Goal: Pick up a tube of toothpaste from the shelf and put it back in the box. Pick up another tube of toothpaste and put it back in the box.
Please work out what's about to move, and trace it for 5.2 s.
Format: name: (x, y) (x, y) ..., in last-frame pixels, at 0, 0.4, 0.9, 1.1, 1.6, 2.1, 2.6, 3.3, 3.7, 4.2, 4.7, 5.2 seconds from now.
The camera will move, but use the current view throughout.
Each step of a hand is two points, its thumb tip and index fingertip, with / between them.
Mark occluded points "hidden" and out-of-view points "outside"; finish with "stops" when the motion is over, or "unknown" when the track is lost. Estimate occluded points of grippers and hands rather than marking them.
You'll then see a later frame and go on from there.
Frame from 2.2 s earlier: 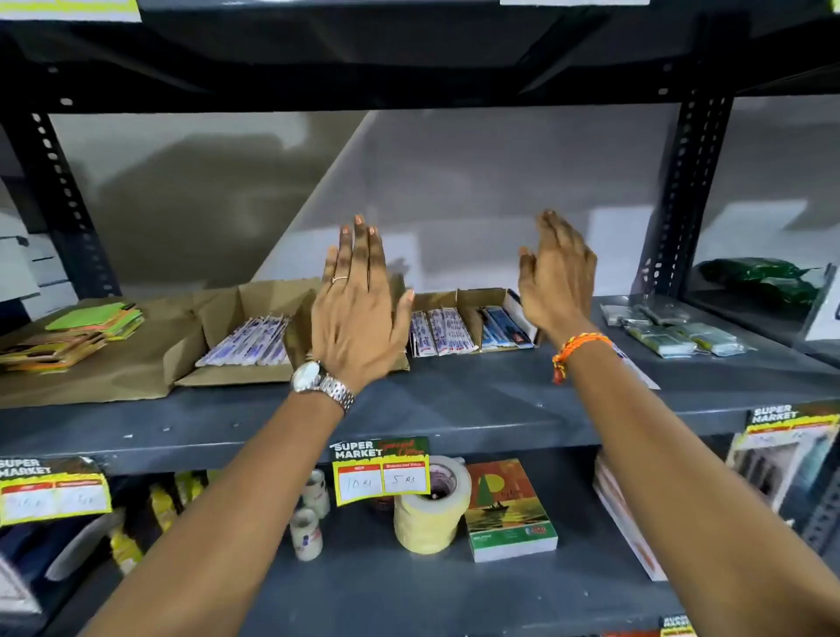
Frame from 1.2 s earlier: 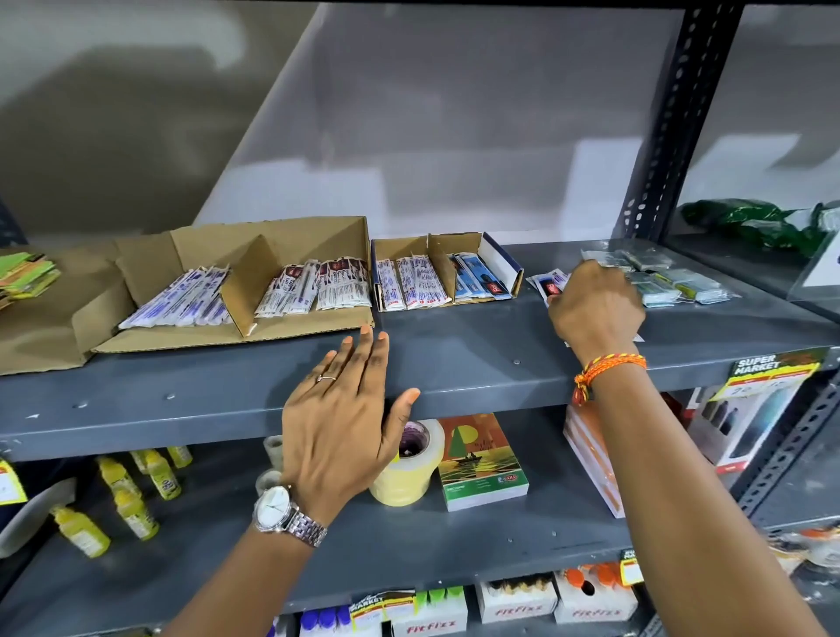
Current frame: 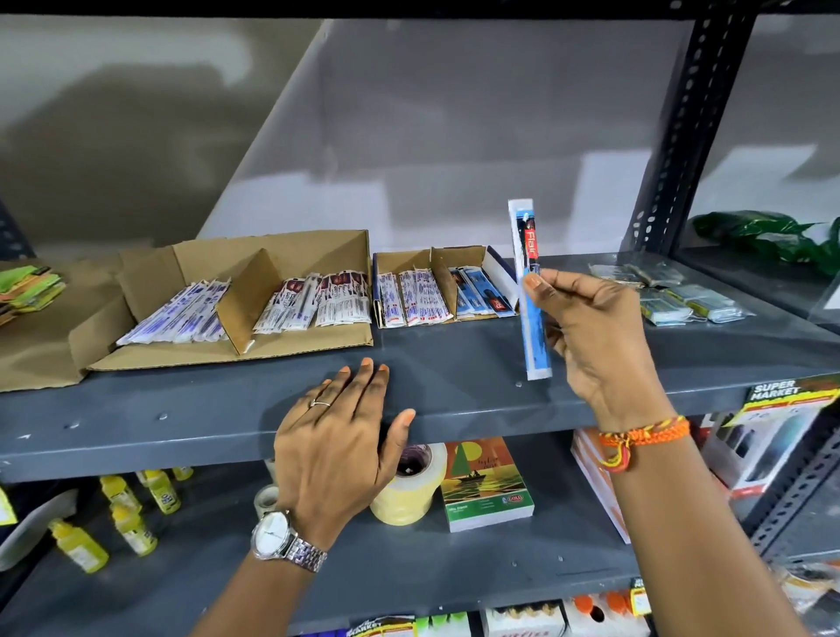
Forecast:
blue Flair packet: (530, 289) (502, 291) (508, 244) (474, 255) (472, 298) (468, 294) (468, 294) hidden hidden hidden hidden hidden
blue Flair packet: (550, 317) (550, 317) (550, 317) (550, 317) (550, 317) (550, 317) (538, 318) (485, 310) (470, 303) (477, 269) (466, 304) (466, 295)
left hand: (399, 399)/(369, 365) (387, 390)/(370, 365) stops
right hand: (523, 281)/(527, 278) (499, 292)/(503, 289) (502, 245)/(509, 233) (472, 254)/(482, 246) (472, 278)/(475, 268) (532, 275)/(549, 270) (571, 314)/(593, 302) (501, 293)/(506, 291) (486, 301)/(490, 291) (481, 265)/(485, 250) (465, 277)/(468, 271) (575, 286)/(588, 283)

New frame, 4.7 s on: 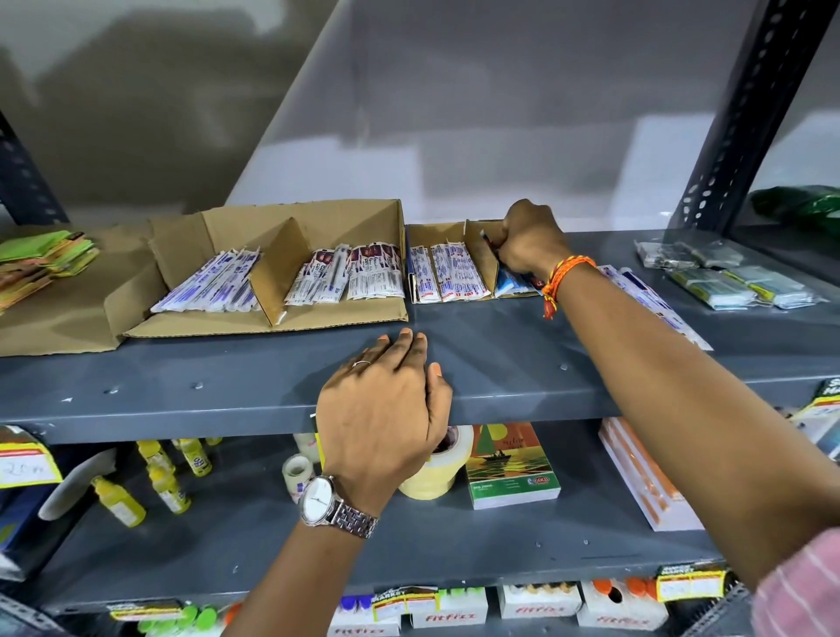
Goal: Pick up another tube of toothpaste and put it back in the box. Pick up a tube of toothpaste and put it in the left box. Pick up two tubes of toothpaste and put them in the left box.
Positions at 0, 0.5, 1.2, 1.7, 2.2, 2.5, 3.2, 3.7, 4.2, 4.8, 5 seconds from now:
white packet with blue print: (630, 293) (630, 293) (619, 290) (566, 240) (461, 263) (443, 258) (422, 268) (433, 281) hidden hidden hidden
white packet with purple and red top: (667, 309) (667, 309) (667, 309) (667, 309) (667, 309) (667, 309) (667, 309) (667, 309) (629, 284) (579, 273) (571, 265)
left hand: (422, 366)/(409, 349) (423, 365)/(410, 348) (425, 361)/(409, 346) (406, 366)/(381, 341) (358, 379)/(350, 348) stops
right hand: (503, 252)/(506, 245) (626, 264)/(641, 261) (620, 299)/(641, 291) (539, 260)/(550, 252) (469, 290)/(473, 270) (461, 282)/(465, 261) (451, 262)/(447, 243) (448, 261)/(443, 242) (786, 300)/(804, 297) (564, 257)/(569, 248) (539, 264)/(544, 253)

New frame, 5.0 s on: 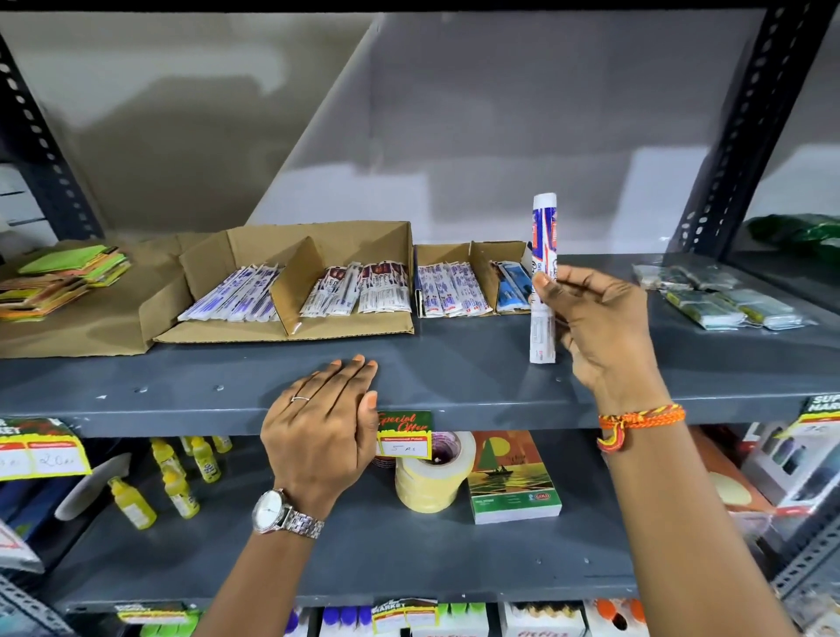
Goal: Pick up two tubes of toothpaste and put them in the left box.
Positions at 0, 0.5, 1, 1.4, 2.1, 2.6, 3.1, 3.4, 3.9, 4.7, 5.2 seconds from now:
white packet with purple and red top: (543, 278) (526, 289) (467, 285) (361, 277) (332, 287) (327, 293) (320, 293) (317, 292) (320, 290) hidden hidden
left hand: (361, 384)/(364, 360) (360, 384)/(364, 359) (363, 384)/(362, 358) (301, 384)/(293, 360) (300, 390)/(293, 360) (301, 390)/(295, 362) (302, 391)/(295, 361) (301, 392)/(295, 361) (302, 390)/(296, 361) (301, 389)/(295, 360) (314, 382)/(315, 358)
right hand: (536, 282)/(542, 273) (512, 296)/(519, 291) (463, 291)/(465, 265) (380, 272)/(381, 259) (366, 285)/(372, 283) (341, 287)/(349, 276) (337, 289)/(344, 279) (351, 281)/(348, 273) (362, 277)/(358, 266) (348, 291)/(348, 301) (392, 304)/(385, 310)

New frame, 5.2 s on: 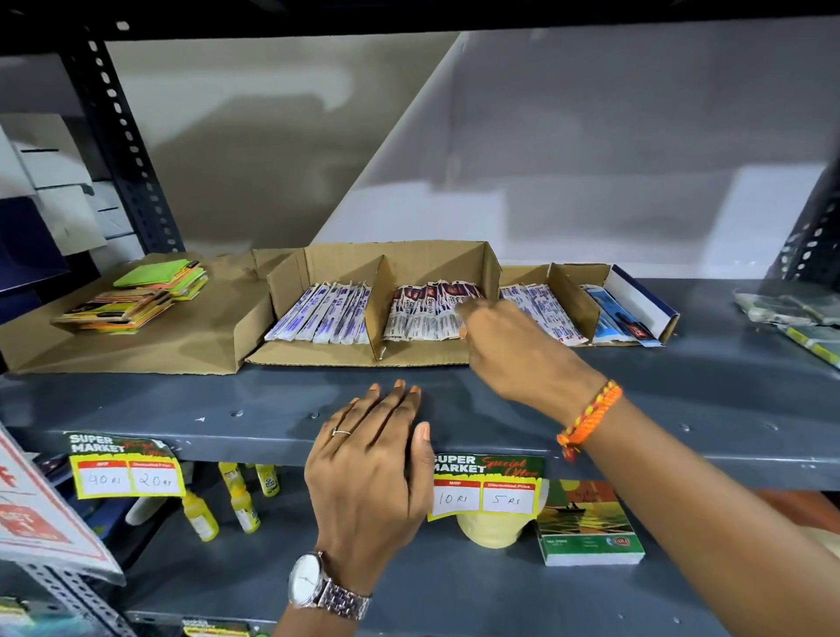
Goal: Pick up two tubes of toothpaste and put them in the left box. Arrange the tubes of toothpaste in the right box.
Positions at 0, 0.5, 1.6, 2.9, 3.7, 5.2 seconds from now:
blue Flair packet: (621, 315) (621, 315) (621, 320) (689, 233) (617, 314) (616, 316)
left hand: (418, 418)/(412, 390) (509, 416)/(487, 388) (495, 415)/(488, 387) (495, 416)/(489, 389) (515, 419)/(509, 392) (516, 415)/(508, 392)
right hand: (489, 334)/(481, 339) (560, 357)/(547, 359) (653, 345)/(614, 320) (703, 227)/(691, 187) (607, 290)/(597, 254) (602, 290)/(585, 278)

